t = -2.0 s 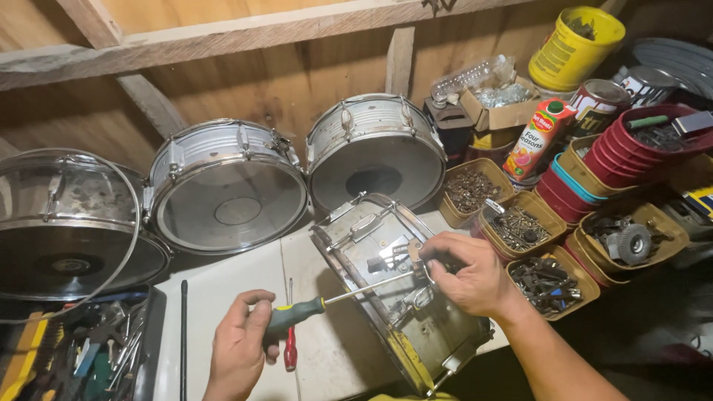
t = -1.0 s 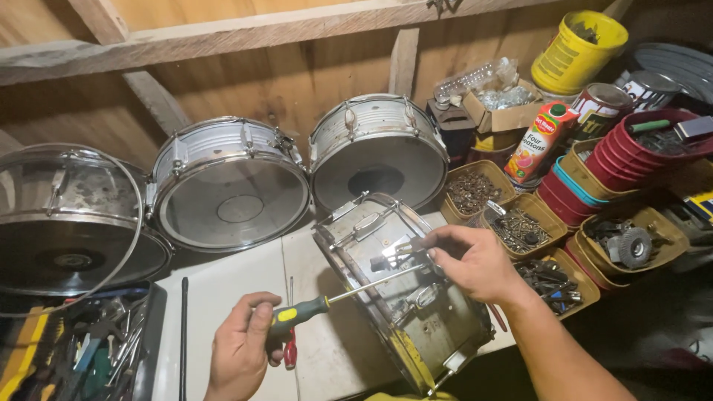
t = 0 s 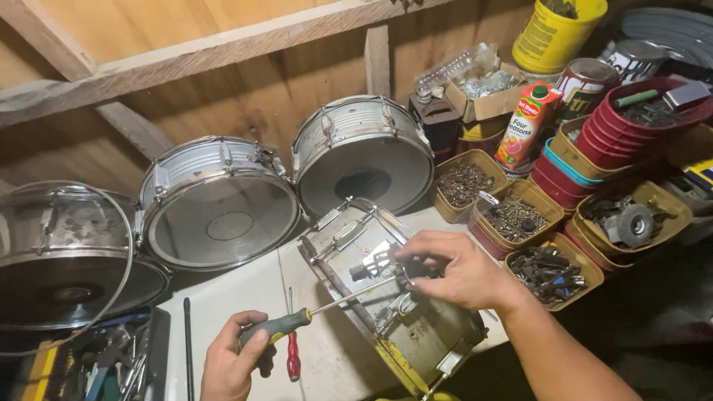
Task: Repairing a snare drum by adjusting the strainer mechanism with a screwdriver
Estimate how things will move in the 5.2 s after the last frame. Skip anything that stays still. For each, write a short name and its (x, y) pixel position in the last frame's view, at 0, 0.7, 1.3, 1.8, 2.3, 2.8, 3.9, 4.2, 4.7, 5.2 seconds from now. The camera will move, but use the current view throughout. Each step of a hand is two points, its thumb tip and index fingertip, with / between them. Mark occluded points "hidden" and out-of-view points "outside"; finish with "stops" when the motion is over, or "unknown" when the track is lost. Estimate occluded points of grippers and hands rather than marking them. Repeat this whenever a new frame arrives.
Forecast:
green and yellow screwdriver: (302, 317) (304, 318) (303, 314) (304, 320) (302, 319) (292, 306) (291, 298) (292, 300) (297, 305) (294, 307)
left hand: (263, 331)/(266, 321) (266, 332)/(267, 322) (270, 340)/(261, 319) (249, 334)/(264, 322) (251, 333)/(264, 323) (240, 319)/(254, 311) (239, 311)/(252, 304) (242, 312)/(247, 304) (267, 331)/(260, 311) (253, 321)/(254, 310)
right hand: (412, 279)/(393, 260) (413, 268)/(407, 253) (414, 267)/(407, 261) (416, 265)/(404, 263) (415, 265)/(405, 264) (402, 242)/(396, 238) (391, 240)/(394, 236) (395, 242)/(396, 238) (399, 247)/(397, 241) (403, 272)/(393, 243)

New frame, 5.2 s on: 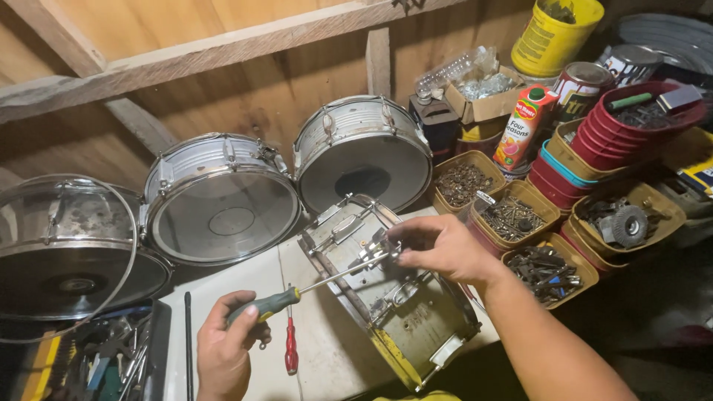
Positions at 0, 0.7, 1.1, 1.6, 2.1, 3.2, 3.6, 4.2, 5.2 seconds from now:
green and yellow screwdriver: (292, 295) (290, 303) (298, 301) (302, 301) (300, 301) (209, 372) (209, 366) stops
left hand: (253, 308)/(254, 299) (267, 334)/(254, 319) (268, 330)/(263, 307) (246, 305)/(272, 304) (259, 315)/(271, 303) (219, 392)/(207, 392) (325, 295)/(305, 277) (431, 273)/(420, 237) (419, 269)/(405, 235)
right hand: (398, 263)/(389, 235) (390, 264)/(390, 248) (404, 259)/(401, 250) (412, 262)/(407, 256) (414, 262)/(410, 256) (432, 255)/(428, 246) (422, 255)/(422, 268) (437, 248)/(430, 251) (419, 240)/(429, 270)

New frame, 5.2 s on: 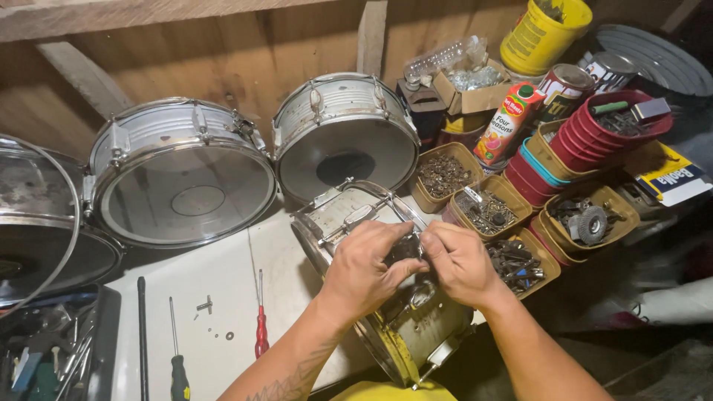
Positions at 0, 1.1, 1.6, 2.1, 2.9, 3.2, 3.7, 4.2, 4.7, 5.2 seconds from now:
left hand: (424, 262)/(410, 225) (395, 253)/(381, 217) (390, 253)/(379, 218) (383, 252)/(380, 220) (381, 252)/(378, 222) (381, 254)/(377, 224) (384, 245)/(373, 217) (386, 250)/(375, 222) (386, 252)/(377, 227) (385, 254)/(378, 230)
right hand: (423, 231)/(429, 262) (395, 231)/(400, 245) (401, 231)/(396, 232) (397, 236)/(389, 222) (398, 228)/(391, 223) (396, 226)/(388, 223) (388, 230)/(390, 231) (388, 233)/(400, 236) (392, 250)/(384, 236) (382, 249)/(382, 239)

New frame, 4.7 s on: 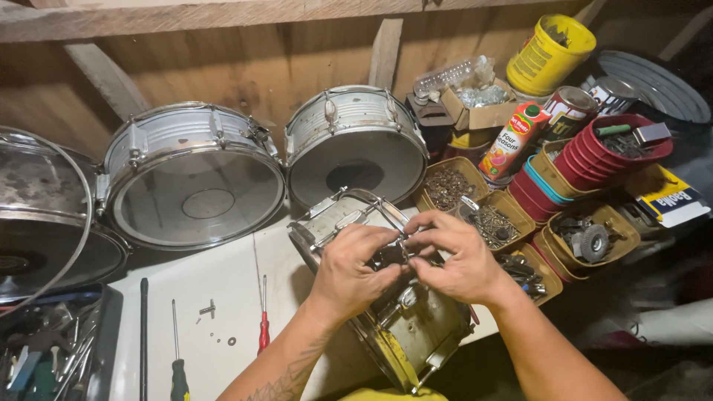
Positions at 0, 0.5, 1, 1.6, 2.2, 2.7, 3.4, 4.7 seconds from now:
left hand: (404, 262)/(396, 237) (402, 265)/(397, 240) (397, 264)/(394, 235) (396, 264)/(394, 236) (393, 265)/(394, 237) (402, 273)/(396, 238) (413, 276)/(394, 235) (414, 277)/(397, 235)
right hand: (410, 260)/(403, 246) (401, 259)/(402, 250) (403, 274)/(413, 250) (416, 255)/(413, 250) (409, 246)/(412, 257) (411, 249)/(416, 258) (406, 247)/(417, 262) (416, 271)/(405, 246)

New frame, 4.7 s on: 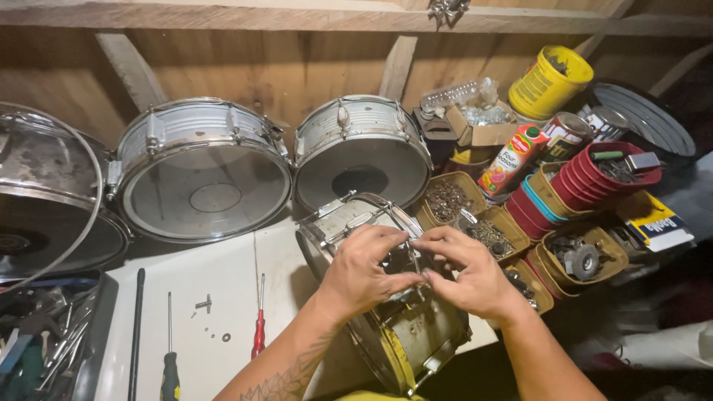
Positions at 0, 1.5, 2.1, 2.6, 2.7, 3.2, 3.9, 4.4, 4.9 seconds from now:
green and yellow screwdriver: (170, 356) (170, 356) (170, 356) (158, 370) (158, 369) (189, 307) (330, 309) (339, 305) (329, 299)
left hand: (422, 276)/(407, 236) (403, 262)/(409, 235) (405, 257)/(398, 229) (180, 387)/(163, 399) (168, 397)/outside (188, 333)/(164, 320) (308, 333)/(303, 314) (315, 329)/(308, 310) (304, 323)/(292, 297)
right hand: (423, 271)/(415, 247) (426, 277)/(419, 254) (432, 268)/(435, 234) (415, 276)/(420, 245) (414, 279)/(418, 248) (419, 276)/(423, 250) (438, 273)/(435, 247) (441, 278)/(437, 252) (434, 284)/(433, 252)

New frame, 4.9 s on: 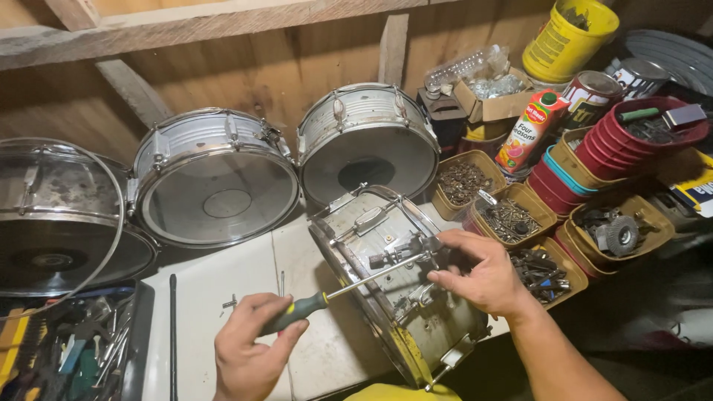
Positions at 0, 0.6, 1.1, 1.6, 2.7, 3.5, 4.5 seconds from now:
left hand: (303, 323)/(289, 299) (269, 308)/(271, 297) (278, 312)/(272, 297) (278, 318)/(274, 302) (262, 301)/(274, 303) (282, 324)/(273, 304) (247, 305)/(265, 298)

